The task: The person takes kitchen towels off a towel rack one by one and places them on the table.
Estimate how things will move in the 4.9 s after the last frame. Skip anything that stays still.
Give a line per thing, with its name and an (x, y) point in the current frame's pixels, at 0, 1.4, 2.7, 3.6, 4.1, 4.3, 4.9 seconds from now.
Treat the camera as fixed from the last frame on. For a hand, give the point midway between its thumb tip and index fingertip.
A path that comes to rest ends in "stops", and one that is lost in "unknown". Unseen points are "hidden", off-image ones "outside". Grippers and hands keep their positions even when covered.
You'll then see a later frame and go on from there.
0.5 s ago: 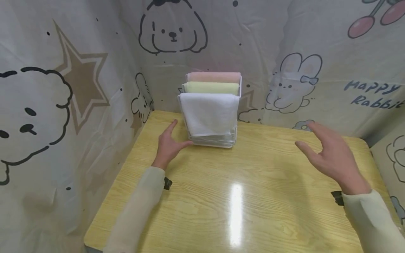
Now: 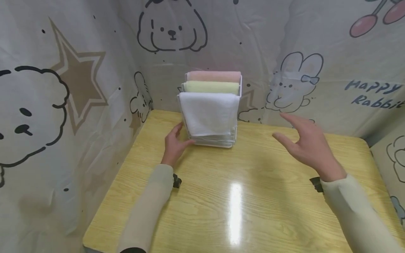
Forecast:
white towel: (209, 113) (209, 113) (205, 114) (206, 99) (201, 88) (199, 86) (197, 82)
right hand: (274, 125) (220, 99) (205, 96) (204, 76) (200, 63) (197, 59) (198, 47)

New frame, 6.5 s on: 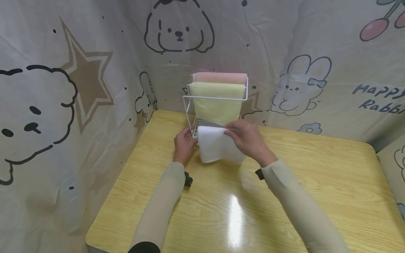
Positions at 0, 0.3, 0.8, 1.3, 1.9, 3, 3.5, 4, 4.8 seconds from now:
white towel: (220, 145) (221, 147) (221, 148) (217, 154) (214, 163) (221, 175) stops
right hand: (223, 130) (224, 132) (224, 135) (221, 148) (217, 168) (218, 195) (217, 196) (218, 175) (218, 123)

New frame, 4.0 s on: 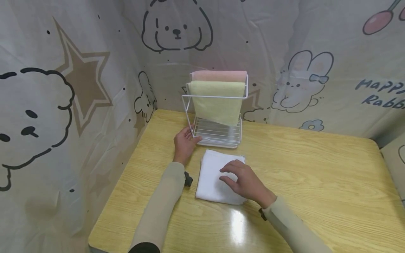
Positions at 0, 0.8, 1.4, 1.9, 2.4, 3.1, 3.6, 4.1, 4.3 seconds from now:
yellow towel: (217, 102) (217, 102) (217, 102) (217, 102) (216, 103) (215, 99) (214, 88) (213, 71) (213, 66)
right hand: (219, 174) (218, 122) (213, 92) (211, 86) (214, 88) (215, 82) (213, 68) (214, 47) (215, 42)

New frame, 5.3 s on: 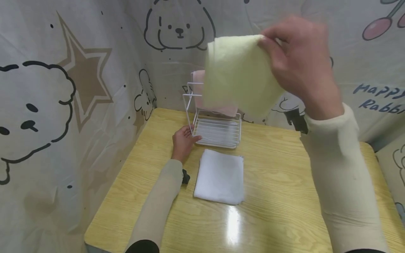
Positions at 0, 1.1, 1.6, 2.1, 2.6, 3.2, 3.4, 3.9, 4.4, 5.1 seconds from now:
yellow towel: (244, 74) (266, 131) (269, 143) (272, 148) (272, 151) (272, 159) (271, 164) (271, 171) (273, 177) (274, 184)
right hand: (257, 41) (277, 112) (277, 128) (279, 136) (280, 140) (281, 155) (280, 160) (278, 175) (275, 187) (270, 200)

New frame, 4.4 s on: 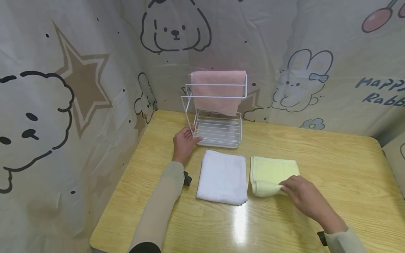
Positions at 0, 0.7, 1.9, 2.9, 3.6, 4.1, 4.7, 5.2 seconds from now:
yellow towel: (275, 176) (276, 183) (274, 186) stops
right hand: (277, 186) (273, 199) (271, 162) (247, 100) (226, 78) (218, 76) stops

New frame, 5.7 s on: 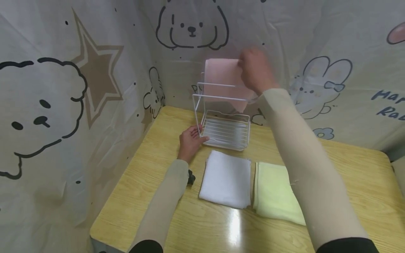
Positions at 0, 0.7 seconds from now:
pink towel: (230, 82) (233, 67)
right hand: (239, 64) (243, 40)

